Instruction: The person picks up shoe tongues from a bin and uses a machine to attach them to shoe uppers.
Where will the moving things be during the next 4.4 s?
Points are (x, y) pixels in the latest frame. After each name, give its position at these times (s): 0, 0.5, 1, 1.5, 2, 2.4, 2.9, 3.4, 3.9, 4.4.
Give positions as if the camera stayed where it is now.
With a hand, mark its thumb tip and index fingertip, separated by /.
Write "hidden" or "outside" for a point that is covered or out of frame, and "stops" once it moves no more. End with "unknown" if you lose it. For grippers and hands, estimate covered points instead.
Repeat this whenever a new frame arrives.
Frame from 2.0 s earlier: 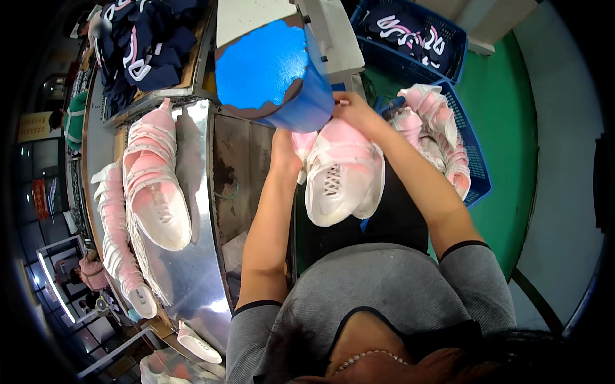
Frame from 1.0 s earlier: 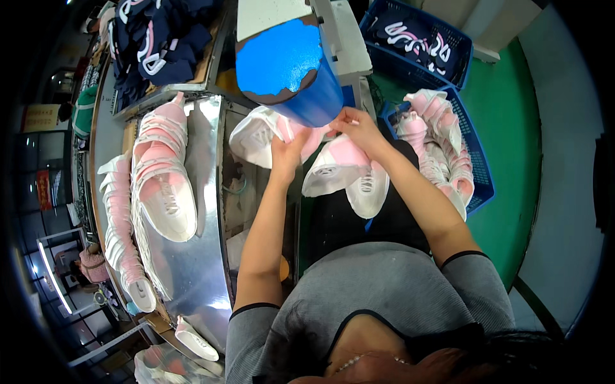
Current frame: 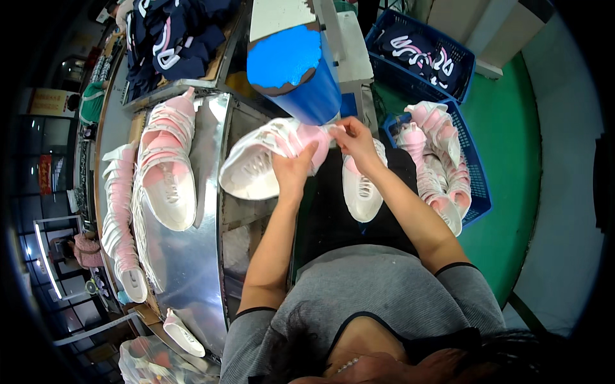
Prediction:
small bunch of pink and white shoe uppers: (274, 156) (300, 148) (198, 239) (136, 171) (151, 192) stops
small bunch of pink and white shoe uppers: (363, 184) (363, 184) (362, 179) (356, 171) (305, 216) (353, 193) (315, 155) (344, 153) (297, 178) (312, 138)
left hand: (312, 142)/(297, 129) (300, 126)/(304, 122) (208, 226)/(198, 211) (152, 153)/(145, 154) (338, 172)/(351, 163) (352, 165)/(356, 158) (313, 134)/(314, 128) (287, 124)/(301, 118) (322, 162)/(317, 154) (304, 123)/(308, 117)
right hand: (335, 124)/(336, 127) (333, 103)/(335, 107) (368, 155)/(362, 127) (385, 141)/(388, 118) (370, 138)/(382, 115) (396, 140)/(394, 132) (335, 131)/(336, 135) (360, 105)/(356, 115) (376, 128)/(378, 119) (335, 119)/(338, 123)

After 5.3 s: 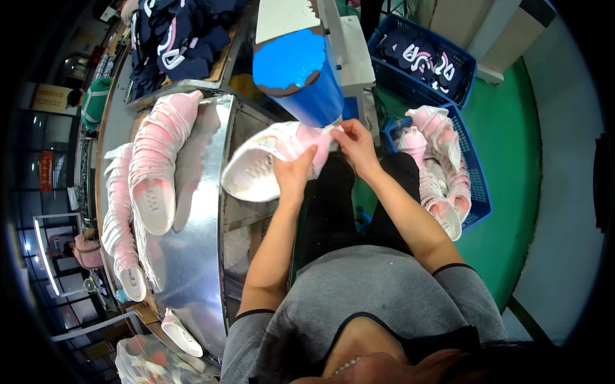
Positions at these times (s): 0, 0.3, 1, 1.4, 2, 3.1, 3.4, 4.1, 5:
small bunch of pink and white shoe uppers: (277, 158) (289, 144) (151, 258) (139, 209) hidden (156, 219) stops
short stack of pink and white shoe uppers: hidden hidden hidden (464, 189) (456, 180) (398, 200) (344, 214) (360, 214) (357, 215)
small bunch of pink and white shoe uppers: hidden hidden hidden hidden hidden hidden hidden (317, 214) (312, 157)
left hand: (314, 147)/(298, 134) (307, 131)/(303, 124) (161, 218)/(151, 220) (158, 174)/(152, 175) (380, 177)/(375, 155) (379, 171)/(376, 146) (341, 185)/(335, 174) (337, 205)/(343, 202) (316, 143)/(321, 139)
right hand: (334, 130)/(338, 128) (338, 119)/(341, 122) (357, 152)/(357, 156) (443, 185)/(442, 185) (451, 144)/(456, 153) (396, 195)/(402, 165) (353, 201)/(373, 179) (372, 197)/(376, 183) (335, 138)/(336, 139)

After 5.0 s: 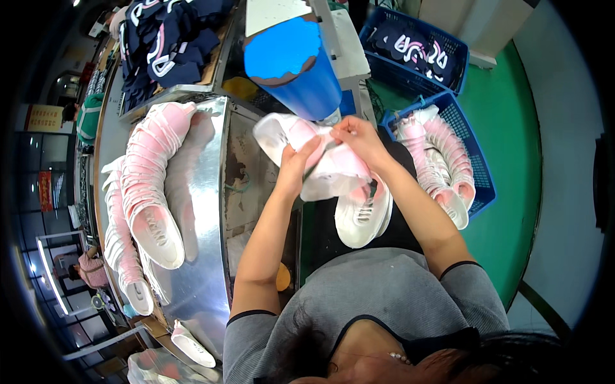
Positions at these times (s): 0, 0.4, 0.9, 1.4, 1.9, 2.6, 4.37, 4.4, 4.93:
short stack of pink and white shoe uppers: (363, 211) (363, 211) (363, 211) (363, 211) (363, 211) (365, 197) (327, 140) (327, 139) (323, 183)
small bunch of pink and white shoe uppers: (312, 154) (333, 162) (299, 188) (293, 172) (289, 137) (204, 252) (154, 246) stops
left hand: (315, 139)/(319, 135) (307, 117)/(317, 114) (311, 172)/(312, 163) (307, 167)/(306, 161) (307, 126)/(307, 118) (206, 255)/(193, 238) (309, 126)/(314, 122) (309, 124)/(314, 120) (307, 183)/(308, 176)
right hand: (334, 133)/(335, 134) (332, 114)/(335, 118) (345, 137)/(345, 135) (339, 141)/(338, 139) (334, 117)/(336, 119) (364, 170)/(362, 154) (336, 121)/(336, 123) (336, 120)/(336, 122) (371, 125)/(367, 129)

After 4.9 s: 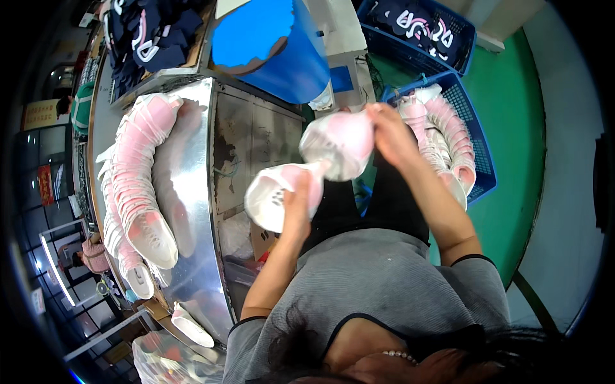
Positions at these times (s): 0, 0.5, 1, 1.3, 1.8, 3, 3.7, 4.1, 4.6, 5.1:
short stack of pink and white shoe uppers: (309, 171) (281, 114) (224, 201) (166, 275) (154, 239) hidden hidden hidden hidden (153, 243)
long stack of pink and white shoe uppers: (136, 173) (136, 173) (136, 173) (136, 173) (127, 156) hidden hidden hidden (129, 172) (129, 172)
long stack of pink and white shoe uppers: (423, 139) (423, 139) hidden hidden hidden (422, 151) (429, 148) (451, 139) (550, 200) (447, 239)
left hand: (296, 167)/(299, 158) (297, 104)/(297, 96) (228, 190)/(228, 172) (154, 242)/(151, 243) (157, 219)/(144, 212) (408, 123)/(399, 101) (412, 138)/(410, 125) (432, 134)/(439, 120) (506, 233)/(554, 197) (425, 86)/(432, 71)
right hand: (367, 106)/(363, 110) (328, 96)/(331, 100) (330, 123)/(330, 128) (194, 128)/(207, 105) (152, 102)/(152, 86) (430, 184)/(438, 164) (430, 182)/(438, 170) (449, 180)/(458, 169) (499, 192)/(515, 177) (472, 236)/(469, 215)

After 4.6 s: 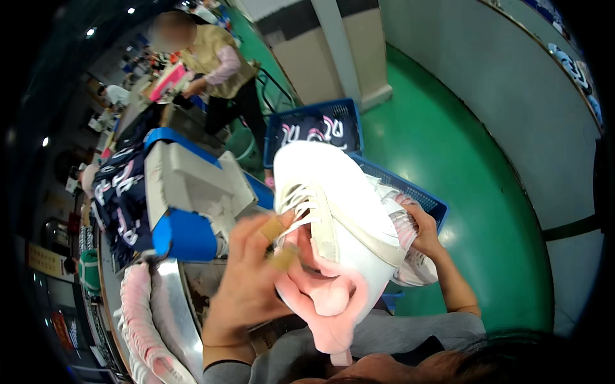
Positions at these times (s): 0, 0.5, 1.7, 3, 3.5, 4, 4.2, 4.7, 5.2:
long stack of pink and white shoe uppers: (360, 226) (331, 287) (281, 307) (293, 296) stops
small bunch of pink and white shoe uppers: hidden hidden (269, 354) (208, 317) (221, 287) (229, 289) (231, 289) (221, 305) (210, 282)
left hand: (307, 285)/(301, 242) (236, 233)/(252, 214) (289, 310)/(301, 306) (214, 301)/(222, 295) (229, 266)/(234, 262) (216, 251)/(227, 247) (208, 264)/(212, 258) (235, 294)/(236, 287) (225, 270)/(225, 262)
right hand: (398, 232)/(402, 208) (382, 286)/(372, 272) (284, 298)/(283, 287) (237, 283)/(239, 272) (241, 258)/(244, 262) (238, 248)/(242, 254) (240, 242)/(245, 249) (250, 254)/(251, 257) (240, 260)/(243, 260)

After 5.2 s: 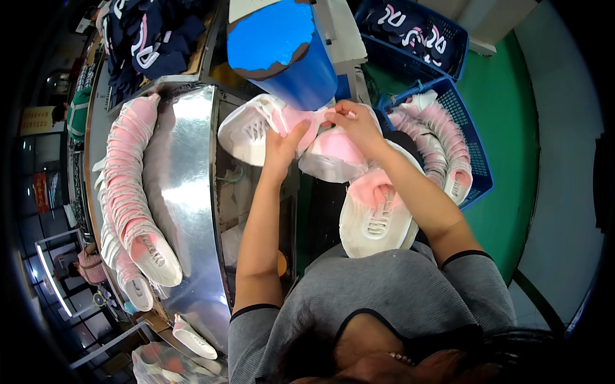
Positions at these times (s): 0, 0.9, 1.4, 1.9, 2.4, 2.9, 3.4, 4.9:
long stack of pink and white shoe uppers: (380, 197) (380, 197) (380, 197) (369, 178) (372, 166) (366, 174) (381, 183) (381, 183)
small bunch of pink and white shoe uppers: (293, 136) (284, 174) (276, 136) (236, 217) (161, 265) (159, 277) stops
small bunch of pink and white shoe uppers: hidden hidden hidden hidden hidden (386, 169) (293, 184) (294, 181)
left hand: (305, 123)/(303, 111) (320, 153)/(307, 140) (301, 116)/(297, 107) (237, 219)/(226, 202) (143, 239)/(145, 260) (159, 257)/(153, 260) (305, 157)/(317, 144) (307, 169)/(301, 157)
right hand: (328, 118)/(330, 118) (328, 112)/(324, 120) (330, 100)/(336, 103) (384, 167)/(381, 147) (398, 172)/(394, 149) (394, 141)/(398, 125) (331, 156)/(341, 115) (332, 130)/(330, 127)

